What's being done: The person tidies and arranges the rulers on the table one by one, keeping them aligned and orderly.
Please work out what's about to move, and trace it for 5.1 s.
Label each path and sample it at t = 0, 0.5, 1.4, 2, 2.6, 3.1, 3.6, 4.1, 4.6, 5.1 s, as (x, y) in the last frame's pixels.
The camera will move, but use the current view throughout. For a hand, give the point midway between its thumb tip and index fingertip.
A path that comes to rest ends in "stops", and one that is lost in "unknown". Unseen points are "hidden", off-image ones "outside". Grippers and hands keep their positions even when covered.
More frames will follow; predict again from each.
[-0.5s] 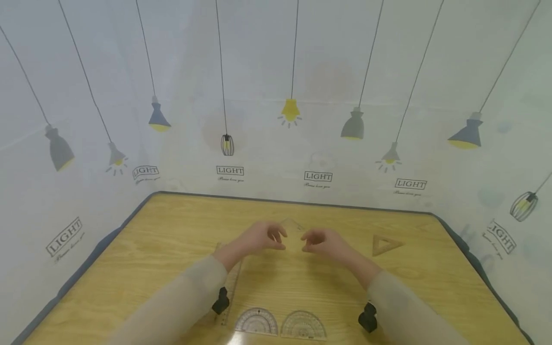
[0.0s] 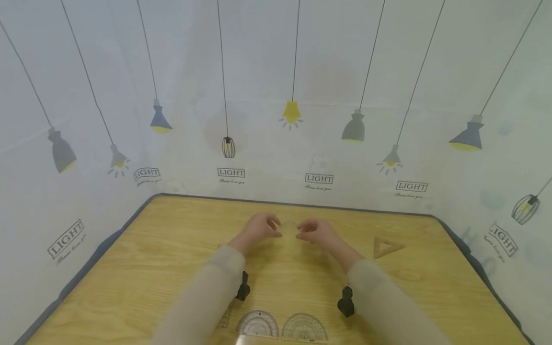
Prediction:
clear plastic set square: (290, 227) (290, 227) (289, 226) (290, 228) (290, 229) (292, 232) (302, 238) (311, 247) (318, 258) (326, 276)
left hand: (282, 227) (280, 224) (279, 227) (280, 228) (280, 230) (283, 234) (290, 239) (299, 245) (306, 255) (312, 269)
right hand: (298, 228) (299, 225) (300, 228) (301, 229) (299, 232) (301, 234) (312, 237) (322, 244) (329, 255) (338, 271)

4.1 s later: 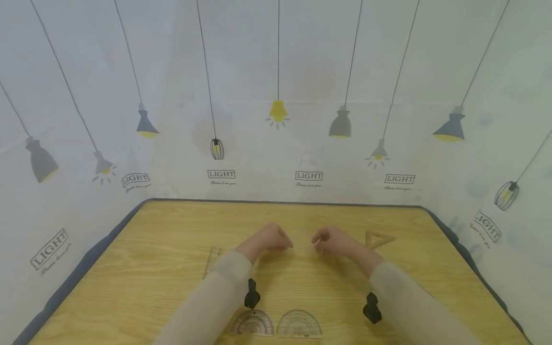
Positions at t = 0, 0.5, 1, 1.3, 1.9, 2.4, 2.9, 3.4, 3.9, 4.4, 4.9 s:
clear plastic set square: (303, 244) (310, 255) (319, 272) (325, 282) (341, 305) (351, 316) (352, 323) stops
left hand: (291, 243) (298, 252) (304, 267) (310, 277) (325, 298) (333, 309) (336, 313) (334, 312) (343, 293) (356, 266) (364, 251)
right hand: (314, 241) (321, 251) (330, 267) (336, 275) (353, 296) (361, 307) (363, 312) (363, 312) (365, 290) (376, 261) (383, 242)

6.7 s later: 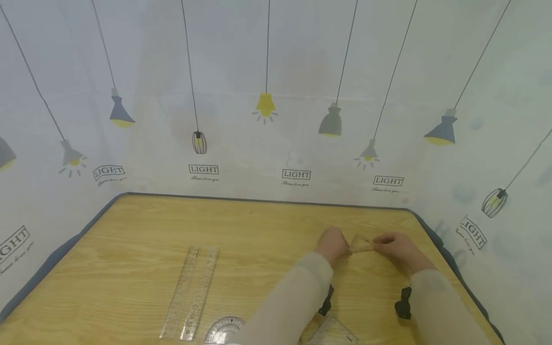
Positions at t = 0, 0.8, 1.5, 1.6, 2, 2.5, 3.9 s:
brown translucent set square: (361, 245) (363, 246) (365, 260) (365, 263) (368, 274) (378, 298) (390, 333)
left hand: (346, 247) (344, 247) (346, 260) (346, 262) (348, 275) (355, 295) (368, 322)
right hand: (369, 241) (373, 245) (374, 255) (373, 256) (375, 266) (386, 286) (399, 317)

